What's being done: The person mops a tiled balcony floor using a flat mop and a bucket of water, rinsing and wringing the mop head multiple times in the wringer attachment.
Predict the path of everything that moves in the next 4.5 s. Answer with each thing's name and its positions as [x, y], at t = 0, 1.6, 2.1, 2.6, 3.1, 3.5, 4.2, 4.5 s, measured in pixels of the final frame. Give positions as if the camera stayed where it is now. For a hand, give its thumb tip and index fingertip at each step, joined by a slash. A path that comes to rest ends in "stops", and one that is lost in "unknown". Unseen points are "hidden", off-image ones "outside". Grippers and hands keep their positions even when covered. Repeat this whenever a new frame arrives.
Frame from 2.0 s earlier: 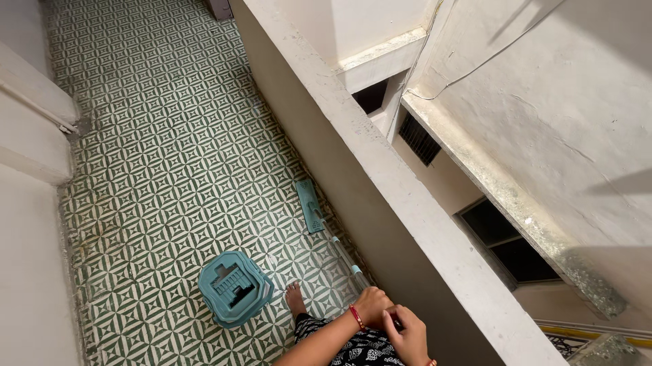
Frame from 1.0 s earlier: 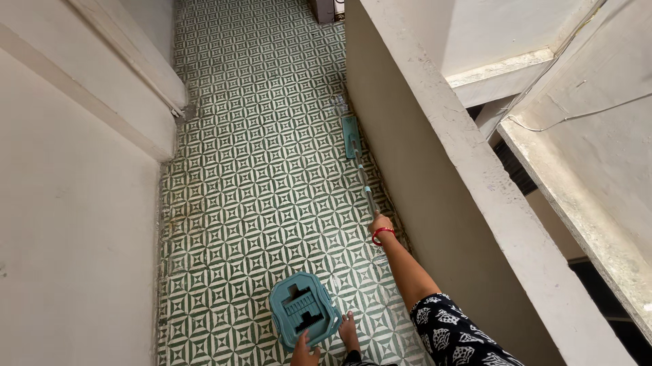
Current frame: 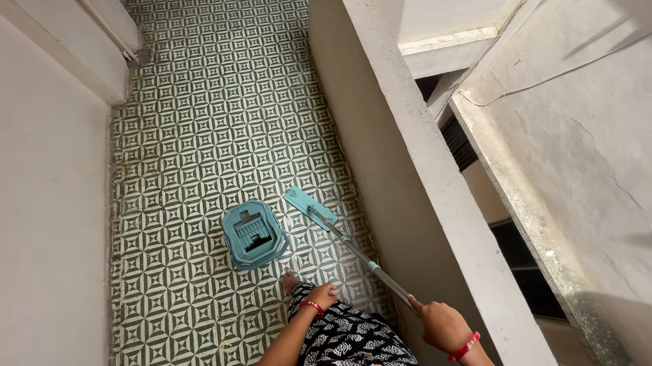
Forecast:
flat mop with teal head and metal handle: [348, 244] [269, 142] [254, 131] [269, 140] [270, 187] [259, 256] outside outside
teal mop bucket with wringer: [254, 234] [250, 254] [242, 235] [241, 288] outside outside outside outside
left hand: [342, 295]/[338, 285] [273, 307]/[265, 308] [258, 256]/[261, 256] [243, 303]/[250, 304] outside outside outside outside
right hand: [433, 324]/[409, 290] [309, 71]/[321, 72] [295, 89]/[297, 86] [299, 121]/[318, 125] [285, 213]/[284, 207] [284, 260]/[274, 264] outside [300, 361]/[295, 364]

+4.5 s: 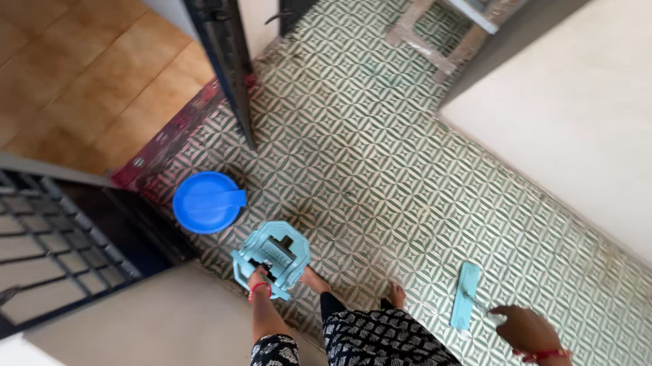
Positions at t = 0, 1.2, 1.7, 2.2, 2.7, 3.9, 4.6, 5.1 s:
flat mop with teal head and metal handle: [477, 304] [573, 363] [588, 338] outside [600, 329] outside outside outside
left hand: [258, 249]/[261, 249] outside outside/[531, 363] [544, 289]/[567, 276] [518, 326]/[555, 326] [523, 361]/[521, 351] outside outside
right hand: [499, 328]/[486, 313] outside [515, 352]/[506, 354] [589, 304]/[606, 306] [516, 346]/[528, 341] outside/[547, 360] outside [479, 363]/outside

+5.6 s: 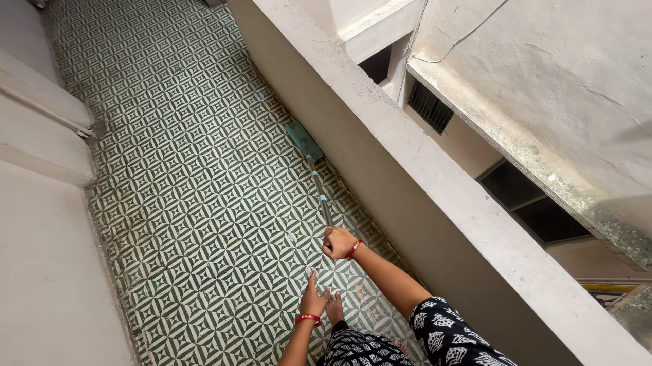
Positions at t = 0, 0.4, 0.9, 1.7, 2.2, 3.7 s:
flat mop with teal head and metal handle: [317, 180] [349, 221] [404, 277] [362, 298] [337, 304] [305, 339]
left hand: [331, 286]/[314, 263] [373, 275]/[376, 250] [476, 365]/[461, 360] outside outside outside/[349, 361]
right hand: [323, 250]/[333, 248] [373, 307]/[383, 307] outside outside outside outside

